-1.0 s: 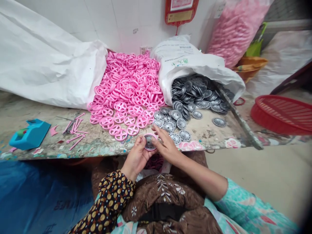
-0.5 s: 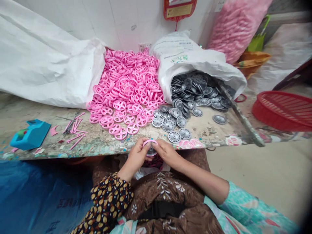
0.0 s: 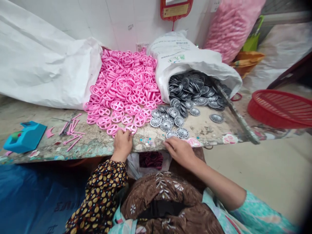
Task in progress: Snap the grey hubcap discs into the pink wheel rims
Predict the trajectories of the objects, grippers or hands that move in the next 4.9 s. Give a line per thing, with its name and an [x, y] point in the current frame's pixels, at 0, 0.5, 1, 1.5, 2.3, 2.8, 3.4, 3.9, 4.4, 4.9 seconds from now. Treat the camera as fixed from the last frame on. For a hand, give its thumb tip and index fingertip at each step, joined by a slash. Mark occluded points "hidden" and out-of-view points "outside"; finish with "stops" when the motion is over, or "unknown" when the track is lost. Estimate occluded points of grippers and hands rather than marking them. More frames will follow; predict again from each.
pink wheel rim: [131, 129] [148, 137] [152, 142] [150, 148] [150, 148] hidden hidden hidden hidden hidden
grey hubcap disc: [172, 135] [163, 130] [151, 144] [150, 150] [150, 148] hidden hidden hidden hidden hidden
pink wheel rim: [113, 130] [113, 130] [113, 130] [113, 130] [113, 130] [113, 130] [141, 142] [144, 141] [145, 141] [147, 145]
grey hubcap disc: hidden hidden hidden hidden hidden [167, 125] [165, 125] [144, 140] [145, 142] [148, 148]
left hand: [131, 135]/[130, 133] [142, 137]/[142, 136] [148, 141]/[148, 140] [151, 146]/[148, 146] [142, 143]/[145, 144] [112, 137]/[111, 133] [140, 145]/[139, 139] [146, 147]/[141, 136] [145, 147]/[140, 141] [146, 151]/[146, 146]
right hand: [164, 145]/[165, 144] [166, 129]/[163, 128] [150, 141]/[149, 133] [150, 145]/[146, 146] [151, 146]/[150, 145] [157, 164]/[157, 159] [165, 126]/[166, 120] [145, 137]/[144, 135] [145, 142]/[144, 138] [147, 147]/[147, 145]

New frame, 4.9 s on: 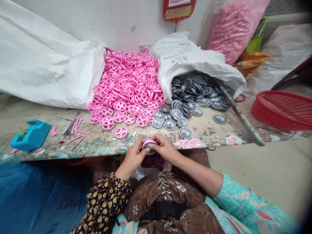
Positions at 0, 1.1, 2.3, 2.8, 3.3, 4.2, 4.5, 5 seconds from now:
pink wheel rim: [121, 133] [129, 133] [149, 150] hidden hidden hidden hidden hidden
grey hubcap disc: [219, 119] [207, 115] [148, 152] hidden hidden hidden hidden hidden
pink wheel rim: [142, 120] [142, 120] [142, 120] [141, 120] [137, 120] [145, 153] hidden hidden
grey hubcap disc: [157, 123] [157, 123] [157, 123] [155, 122] [141, 118] [145, 155] hidden hidden
left hand: [149, 150]/[148, 146] [123, 133]/[125, 133] [145, 144]/[145, 142] [143, 126]/[140, 118] [135, 122]/[136, 120] [132, 134]/[132, 128] [129, 125]/[131, 123] [132, 124]/[128, 119]
right hand: [150, 146]/[150, 145] [207, 115]/[205, 112] [148, 148]/[148, 151] [154, 127]/[155, 122] [146, 116]/[144, 115] [146, 153]/[144, 151] [155, 123]/[153, 123] [154, 129]/[153, 128]

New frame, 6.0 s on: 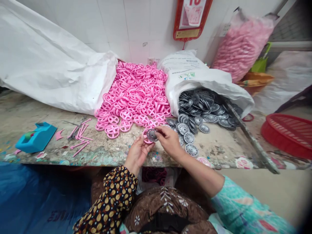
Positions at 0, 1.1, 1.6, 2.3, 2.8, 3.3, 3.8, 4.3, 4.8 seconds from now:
pink wheel rim: [151, 130] [151, 130] [152, 134] [151, 140] [152, 155] hidden hidden hidden hidden
grey hubcap disc: hidden [166, 129] [161, 133] [151, 140] [152, 157] hidden hidden hidden hidden
pink wheel rim: hidden hidden hidden hidden hidden hidden hidden [155, 137] [158, 143]
grey hubcap disc: hidden hidden hidden hidden [178, 141] [170, 142] [163, 143] [156, 134] [160, 146]
left hand: [145, 135]/[146, 134] [147, 136]/[147, 130] [153, 134]/[149, 130] [149, 138]/[145, 135] [152, 153]/[148, 150] [125, 134]/[126, 130] [128, 131]/[128, 129] [151, 135]/[149, 134] [158, 142]/[154, 140]
right hand: [157, 132]/[154, 129] [160, 145]/[155, 142] [165, 130]/[162, 125] [151, 137]/[148, 131] [151, 154]/[151, 151] [174, 142]/[173, 137] [163, 143]/[161, 138] [159, 133]/[162, 133] [159, 141]/[157, 138]

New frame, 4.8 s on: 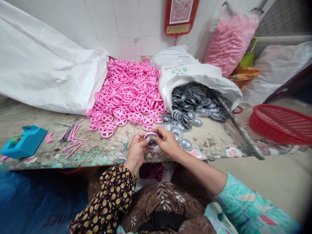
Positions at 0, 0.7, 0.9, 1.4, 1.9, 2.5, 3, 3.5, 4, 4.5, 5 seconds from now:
pink wheel rim: [148, 127] [148, 127] [149, 127] [149, 133] [152, 132] [159, 138] [160, 147] [158, 142] [156, 167] hidden hidden
grey hubcap disc: hidden [162, 130] [162, 130] [162, 128] [163, 126] [158, 140] [158, 146] [157, 144] [155, 168] hidden hidden
pink wheel rim: hidden hidden hidden [148, 122] [148, 122] [148, 122] [148, 122] [148, 122] [148, 122] [148, 121] [148, 129]
left hand: [151, 138]/[147, 136] [145, 133]/[148, 130] [146, 130]/[147, 130] [146, 134]/[145, 135] [148, 133]/[146, 133] [157, 137]/[154, 135] [164, 151]/[159, 142] [156, 143]/[158, 138] [152, 157]/[153, 152] [146, 127]/[147, 127] [148, 131]/[144, 124]
right hand: [153, 137]/[150, 134] [163, 131]/[163, 125] [164, 129]/[163, 124] [164, 126]/[164, 120] [166, 124]/[166, 119] [159, 138]/[156, 132] [162, 145]/[164, 142] [160, 143]/[161, 132] [155, 164]/[154, 161] [160, 133]/[159, 130] [160, 131]/[156, 125]

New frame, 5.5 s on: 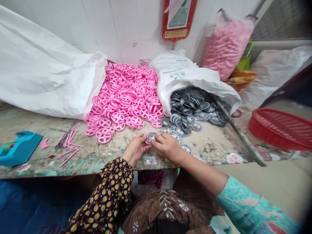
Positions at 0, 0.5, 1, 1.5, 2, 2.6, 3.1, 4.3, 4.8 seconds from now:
pink wheel rim: [149, 138] [152, 139] [153, 151] hidden hidden hidden hidden hidden hidden
grey hubcap disc: [152, 137] [152, 140] [154, 153] hidden hidden hidden hidden hidden hidden
pink wheel rim: hidden hidden hidden hidden hidden [143, 135] [147, 142] hidden hidden
grey hubcap disc: hidden hidden hidden [173, 143] [168, 142] [154, 148] [150, 143] hidden hidden
pink wheel rim: hidden hidden hidden hidden hidden [139, 124] [139, 124] [139, 124] [147, 135]
grey hubcap disc: [186, 150] [186, 150] [186, 150] [186, 150] [186, 150] [186, 150] [186, 150] hidden [160, 137]
left hand: [149, 136]/[148, 135] [154, 140]/[148, 132] [155, 149]/[154, 144] [138, 142]/[139, 138] [139, 122]/[132, 116] [143, 133]/[142, 126] [145, 142]/[144, 137] [139, 134]/[142, 132] [146, 137]/[145, 137]
right hand: [155, 144]/[150, 141] [154, 137]/[151, 130] [151, 144]/[151, 143] [154, 160]/[151, 156] [166, 146]/[167, 139] [156, 150]/[152, 142] [152, 139]/[155, 139] [183, 150]/[183, 149] [164, 136]/[164, 136]

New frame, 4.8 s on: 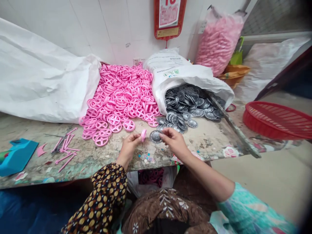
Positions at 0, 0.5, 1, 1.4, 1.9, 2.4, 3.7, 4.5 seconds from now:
pink wheel rim: [143, 135] [146, 146] [147, 162] [146, 170] hidden hidden hidden hidden
grey hubcap disc: [156, 136] [146, 148] [147, 162] [146, 171] hidden hidden hidden hidden
grey hubcap disc: hidden hidden [172, 137] [172, 137] [172, 136] [151, 144] [144, 155] hidden
left hand: [142, 137]/[141, 137] [145, 145]/[142, 142] [148, 160]/[144, 158] [143, 155]/[140, 152] [129, 130]/[129, 129] [140, 153]/[139, 151] [144, 157]/[143, 151] [111, 134]/[102, 128]
right hand: [160, 135]/[161, 135] [149, 146]/[147, 139] [149, 159]/[148, 155] [153, 163]/[148, 154] [171, 136]/[174, 130] [151, 140]/[153, 138] [145, 151]/[146, 148] [163, 138]/[165, 126]

